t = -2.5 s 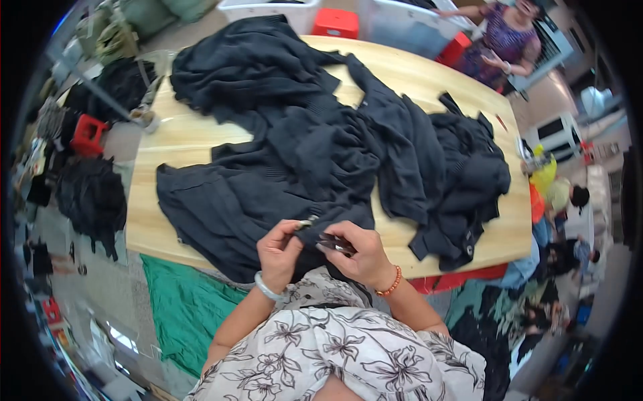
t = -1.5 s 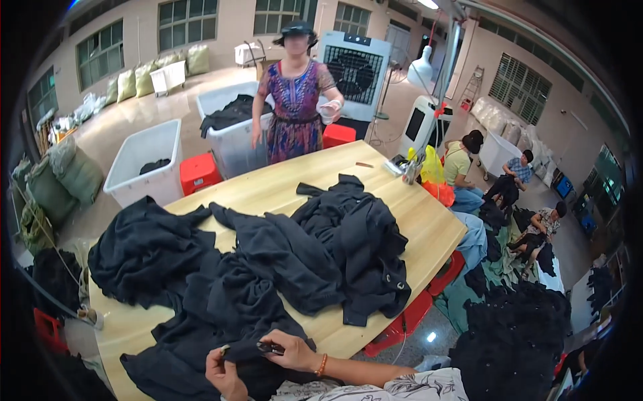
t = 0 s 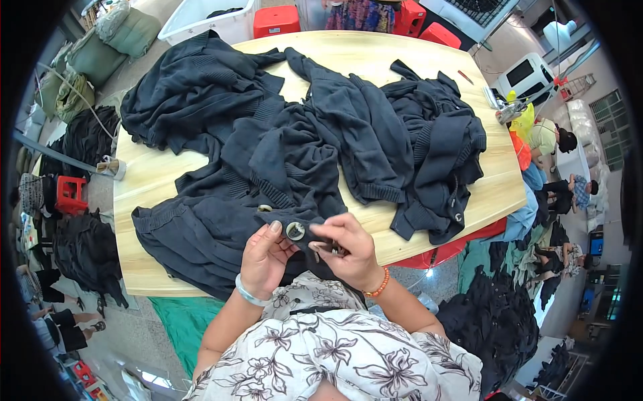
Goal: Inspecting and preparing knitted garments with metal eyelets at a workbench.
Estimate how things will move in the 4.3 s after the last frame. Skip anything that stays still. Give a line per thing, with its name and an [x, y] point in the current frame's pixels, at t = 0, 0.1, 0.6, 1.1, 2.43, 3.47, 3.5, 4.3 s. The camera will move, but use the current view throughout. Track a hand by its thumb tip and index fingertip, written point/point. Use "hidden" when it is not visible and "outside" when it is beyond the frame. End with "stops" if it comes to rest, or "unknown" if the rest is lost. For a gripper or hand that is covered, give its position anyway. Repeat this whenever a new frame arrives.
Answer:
metal thread snips: [332, 248] [331, 244] [329, 227] [327, 228] [326, 234] hidden hidden [345, 238]
dark knitted cardigan: [283, 165] [284, 165] [289, 163] [285, 163] [297, 163] stops
left hand: [275, 223]/[285, 224] [275, 224]/[288, 224] [286, 225]/[295, 228] [288, 232]/[292, 239] [306, 237]/[303, 221] stops
right hand: [314, 248]/[313, 229] [312, 245]/[312, 221] [312, 232]/[309, 216] [305, 235]/[303, 221] [316, 238]/[320, 229] [325, 245]/[334, 234] [325, 245]/[334, 234] [329, 236]/[337, 227]

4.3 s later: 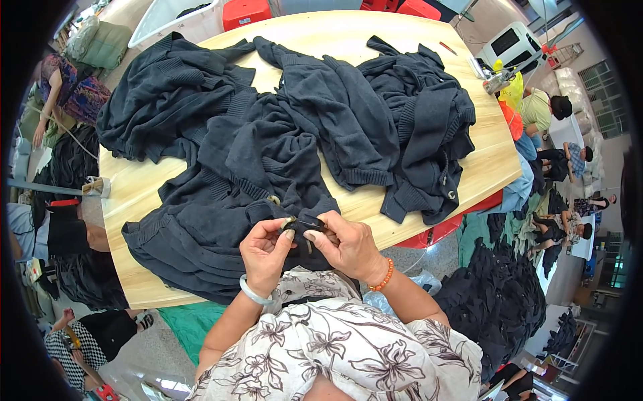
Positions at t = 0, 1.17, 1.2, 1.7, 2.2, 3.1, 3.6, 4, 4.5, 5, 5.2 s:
metal thread snips: [328, 235] hidden hidden [331, 232] [333, 204] [315, 230] [307, 224] [307, 228] [310, 226] [313, 231] [310, 237]
left hand: [290, 232]/[288, 220] [288, 237]/[286, 224] [288, 237]/[286, 224] [289, 235]/[286, 221] [279, 231]/[277, 219] [267, 225]/[268, 215] [278, 230]/[272, 210] [282, 235]/[283, 213] [281, 230]/[284, 214] stops
right hand: [311, 234]/[319, 224] [311, 241]/[310, 225] [312, 240]/[311, 225] [307, 238]/[310, 210] [312, 214]/[311, 214] [291, 232]/[293, 216] [292, 231]/[291, 222] [296, 231]/[296, 222] [297, 231]/[298, 226] [299, 234]/[300, 228] [299, 242]/[298, 232]

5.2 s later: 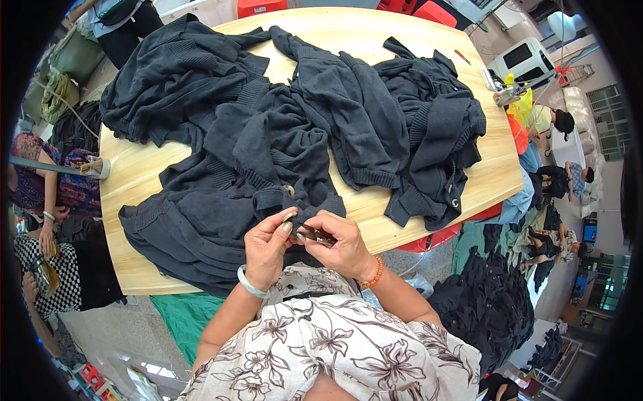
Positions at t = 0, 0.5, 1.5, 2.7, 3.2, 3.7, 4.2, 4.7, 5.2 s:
metal thread snips: [318, 236] [338, 232] hidden hidden hidden [324, 186] [310, 181] [297, 176] [315, 188]
dark knitted cardigan: [273, 148] [272, 150] [273, 150] [273, 149] [253, 140] [263, 137] [264, 148] stops
left hand: [287, 224]/[293, 209] [287, 223]/[295, 208] [295, 223]/[303, 209] [302, 225]/[305, 209] [317, 217]/[322, 203] [297, 213]/[301, 196] [264, 287]/[269, 247] [271, 398]/[309, 390] [313, 375]/[353, 371]
right hand: [306, 240]/[306, 229] [321, 232]/[322, 215] [318, 231]/[323, 216] [318, 230]/[327, 223] [326, 223]/[332, 207] [319, 186]/[324, 193] [305, 191]/[302, 184] [293, 179]/[296, 189] [308, 192]/[311, 201]

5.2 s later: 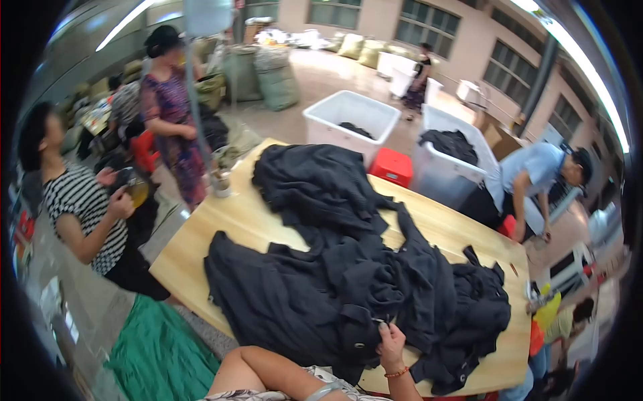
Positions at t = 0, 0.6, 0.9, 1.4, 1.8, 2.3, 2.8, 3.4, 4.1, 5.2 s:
metal thread snips: [388, 323] [396, 327] [402, 335] [402, 344] [362, 363] [404, 360] [397, 355] [394, 354] [395, 359] [389, 358]
dark knitted cardigan: [357, 281] [357, 281] [357, 281] [357, 281] [365, 293] [391, 284] [388, 285] [387, 286] stops
left hand: outside outside [368, 381]/[381, 384] [351, 357]/[350, 344] [355, 359]/[352, 355] [374, 324]/[384, 326] [376, 330]/[389, 332] [375, 334]/[382, 338] [374, 334]/[376, 339] [378, 345]/[380, 352]
right hand: [382, 323]/[379, 330] [392, 331]/[386, 337] [395, 333]/[392, 339] [397, 342]/[391, 344] [357, 360]/[366, 356] [396, 350]/[407, 343] [381, 347]/[402, 326] [381, 349]/[388, 334] [387, 349]/[391, 347] [379, 358]/[392, 351]

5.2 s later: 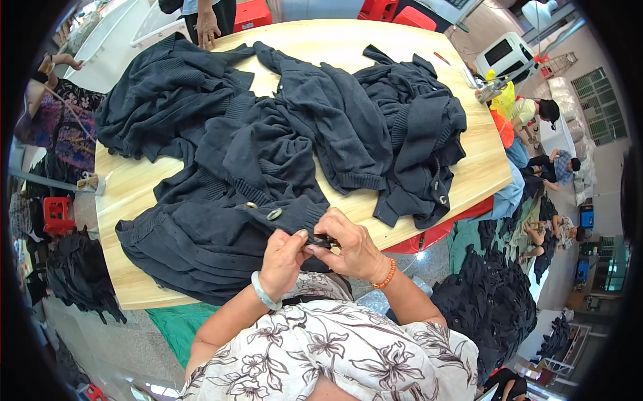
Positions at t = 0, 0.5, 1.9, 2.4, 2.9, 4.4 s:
metal thread snips: [323, 243] [323, 244] [350, 213] [312, 222] [301, 241] [540, 239]
dark knitted cardigan: [261, 160] [265, 157] [268, 153] [263, 159] [260, 161] [330, 178]
left hand: [303, 231]/[310, 241] [303, 230]/[307, 230] [308, 233]/[313, 219] [298, 242]/[293, 238] [273, 234]/[270, 217] [289, 181]/[279, 168]
right hand: [313, 249]/[321, 233] [322, 247]/[322, 236] [325, 216]/[323, 192] [294, 228]/[295, 228] [289, 248]/[289, 249] [520, 219]/[524, 208]

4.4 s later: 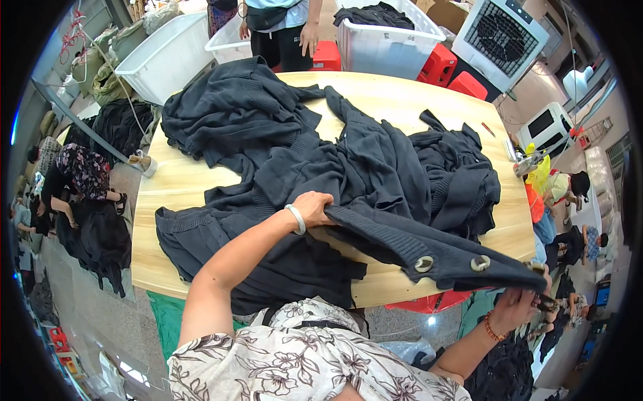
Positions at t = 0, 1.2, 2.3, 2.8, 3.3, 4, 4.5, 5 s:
metal thread snips: [544, 302] hidden [396, 225] [408, 263] [474, 236] [418, 234] hidden hidden
dark knitted cardigan: [377, 226] [211, 247] [279, 226] stops
dark knitted cardigan: [387, 165] [387, 165] [389, 165] [388, 214] [404, 207] [368, 182] [230, 248] [263, 256]
left hand: [334, 221]/[327, 207] [108, 221]/[110, 217] [331, 272]/[326, 252] [358, 257]/[361, 228] [276, 165]/[289, 145] [311, 162]/[314, 126] [119, 217]/[109, 211] [191, 239]/[190, 224]
right hand: [529, 283]/[534, 274] [287, 295]/[279, 280] [383, 226]/[383, 222] [384, 278]/[385, 254] [463, 229]/[469, 216] [392, 229]/[405, 203] [292, 267]/[291, 241] [437, 207]/[454, 203]

